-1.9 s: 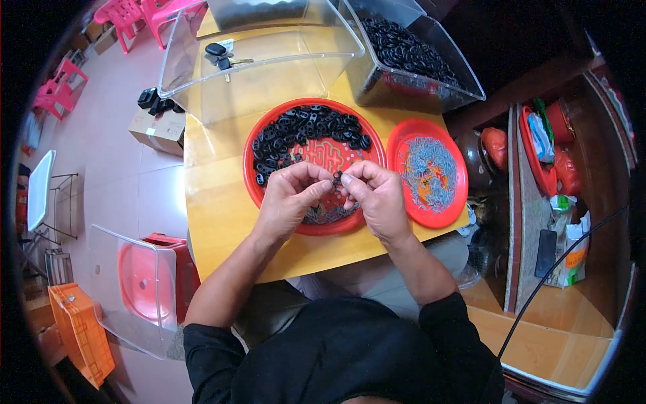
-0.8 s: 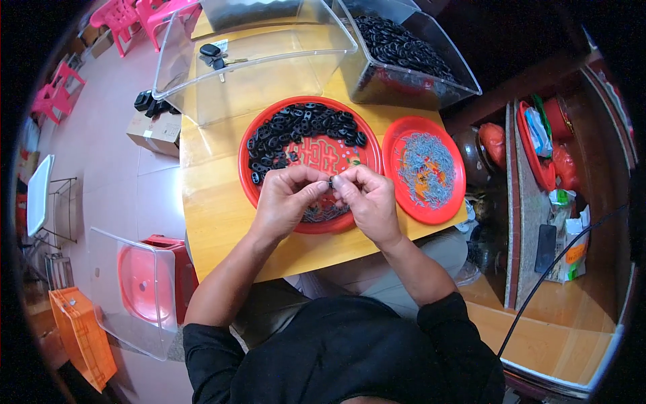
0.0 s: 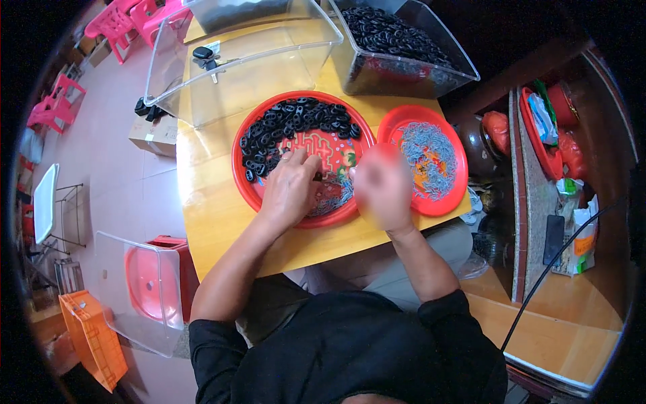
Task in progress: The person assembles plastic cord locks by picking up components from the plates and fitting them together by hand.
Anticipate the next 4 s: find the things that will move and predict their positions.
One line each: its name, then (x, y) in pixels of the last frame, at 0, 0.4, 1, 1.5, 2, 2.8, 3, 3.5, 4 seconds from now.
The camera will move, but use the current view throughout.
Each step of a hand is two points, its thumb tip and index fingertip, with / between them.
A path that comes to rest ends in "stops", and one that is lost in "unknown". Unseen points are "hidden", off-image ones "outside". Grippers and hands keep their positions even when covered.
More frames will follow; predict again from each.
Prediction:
small black cord lock plunger: (337, 175) (344, 174) (334, 182) (332, 177) (324, 174) hidden hidden hidden hidden
black oval cord lock body: (318, 177) (328, 182) (332, 189) (331, 182) (324, 177) (417, 45) (425, 33) hidden hidden
left hand: (312, 181)/(313, 172) (320, 178)/(323, 177) (324, 186)/(326, 183) (320, 179)/(323, 177) (315, 176)/(316, 174) (278, 146)/(283, 142) (257, 138)/(262, 135) (249, 136)/(252, 132) (297, 154)/(292, 150)
right hand: (352, 170)/(354, 178) (348, 175)/(350, 180) (342, 183)/(348, 188) (330, 196)/(338, 166) (328, 185)/(327, 162) (410, 48)/(417, 37) (418, 35)/(422, 26) (294, 155)/(292, 148) (306, 158)/(305, 150)

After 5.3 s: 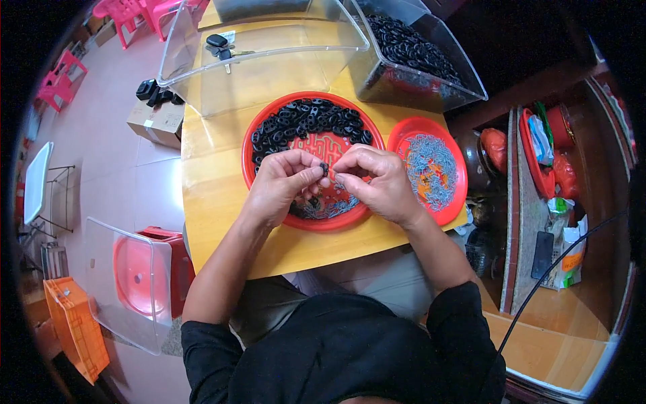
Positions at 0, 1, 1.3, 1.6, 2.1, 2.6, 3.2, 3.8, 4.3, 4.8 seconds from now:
small black cord lock plunger: (323, 169) (328, 171) (329, 173) (330, 174) (329, 177) (330, 176) (331, 177) (336, 176) (345, 185) (365, 186)
left hand: (319, 165)/(320, 167) (324, 168)/(325, 172) (326, 170)/(327, 176) (327, 176)/(326, 180) (325, 179)/(324, 180) unknown
right hand: (345, 175)/(342, 171) (344, 177)/(347, 174) (343, 180)/(346, 177) (344, 181)/(346, 177) (336, 180)/(338, 172) (340, 181)/(344, 178) (342, 172)/(340, 180) (341, 170)/(341, 174) (354, 190)/(351, 183) (370, 187)/(371, 186)

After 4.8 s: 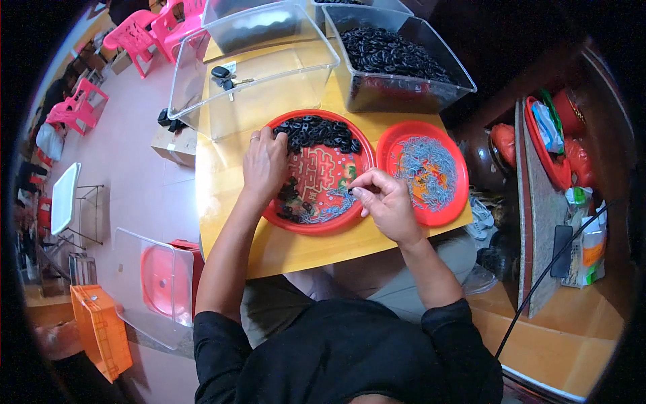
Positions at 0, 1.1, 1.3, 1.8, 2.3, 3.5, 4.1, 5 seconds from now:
small black cord lock plunger: (350, 190) (346, 179) (345, 171) (325, 175) (323, 179) (321, 187) (320, 192) (326, 193)
black oval cord lock body: hidden (313, 183) (319, 184) (325, 191) (325, 191) (323, 192) (322, 196) (327, 197)
left hand: (278, 148)/(278, 144) (307, 182)/(307, 170) (315, 185)/(313, 165) (318, 194)/(314, 167) (318, 194)/(314, 170) (316, 191)/(311, 175) (316, 193)/(310, 180) (320, 193)/(306, 184)
right hand: (356, 191)/(356, 189) (352, 181)/(350, 178) (352, 172)/(349, 168) (332, 175)/(331, 171) (331, 179)/(329, 175) (326, 202)/(317, 179) (324, 205)/(318, 185) (326, 207)/(323, 184)

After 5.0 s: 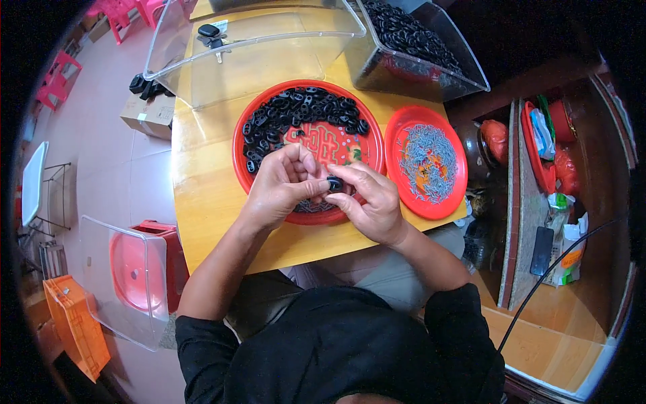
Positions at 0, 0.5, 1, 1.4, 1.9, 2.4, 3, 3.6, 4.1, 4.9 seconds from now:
black oval cord lock body: (335, 185) (459, 35) hidden hidden hidden hidden hidden hidden hidden hidden
left hand: (328, 180)/(311, 169) (255, 123)/(250, 122) (243, 121)/(238, 121) (249, 128)/(243, 127) (239, 129)/(237, 127) (225, 127)/(223, 133) (233, 132)/(232, 130) (216, 117)/(211, 116) (232, 118)/(227, 117) (321, 172)/(323, 165)
right hand: (333, 196)/(333, 171) (455, 37)/(459, 26) (315, 131)/(311, 126) (307, 152)/(310, 147) (417, 261)/(429, 258) (455, 271)/(456, 270) (481, 255)/(483, 252) (332, 158)/(330, 155) (302, 141)/(306, 137) (377, 155)/(374, 153)

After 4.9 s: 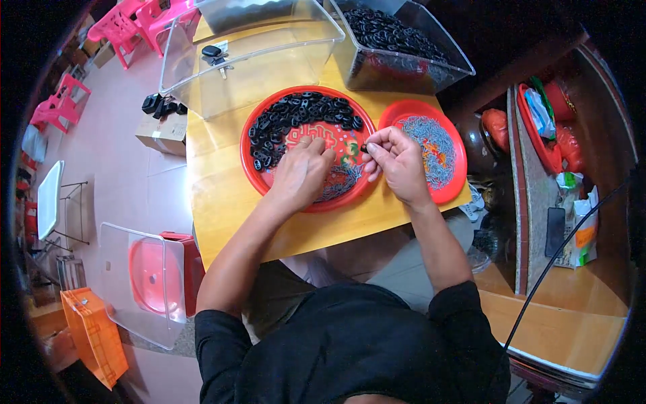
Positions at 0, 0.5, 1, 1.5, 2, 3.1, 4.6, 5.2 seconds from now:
small black cord lock plunger: (364, 148) (366, 149) (348, 145) (343, 144) (335, 153) (339, 152) (363, 160) (353, 153)
left hand: (323, 166)/(324, 160) (327, 168)/(320, 156) (319, 162)/(325, 156) (324, 155)/(324, 152) (326, 153)/(329, 156) (325, 150)/(327, 160) (263, 150)/(266, 145) (314, 162)/(317, 155)
right hand: (370, 144)/(368, 144) (371, 148)/(369, 142) (351, 149)/(349, 143) (347, 146)/(347, 147) (341, 153)/(341, 158) (343, 153)/(344, 159) (367, 161)/(367, 165) (358, 152)/(358, 152)

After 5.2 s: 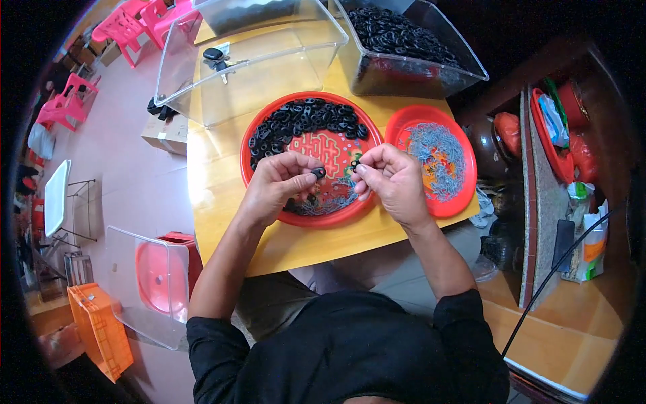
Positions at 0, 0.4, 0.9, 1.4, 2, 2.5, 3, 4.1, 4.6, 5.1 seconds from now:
small black cord lock plunger: (355, 166) (337, 167) (323, 160) (329, 158) (336, 155) (329, 168) (326, 172) (326, 167) (324, 171) (326, 174)
black oval cord lock body: (318, 173) (320, 175) (314, 178) (315, 171) (319, 171) (330, 184) stops
left hand: (315, 175)/(318, 168) (314, 176)/(319, 170) (308, 178)/(320, 165) (309, 172)/(312, 164) (313, 175)/(316, 174) (323, 189)/(315, 192) (325, 190)/(318, 191) (322, 183)/(318, 191) stops
right hand: (360, 165)/(360, 165) (342, 166)/(341, 164) (327, 160)/(326, 158) (331, 158)/(332, 157) (344, 154)/(343, 150) (341, 167)/(332, 162) (339, 170)/(333, 166) (337, 166)/(333, 163) (335, 170)/(331, 166) (336, 175)/(329, 169)

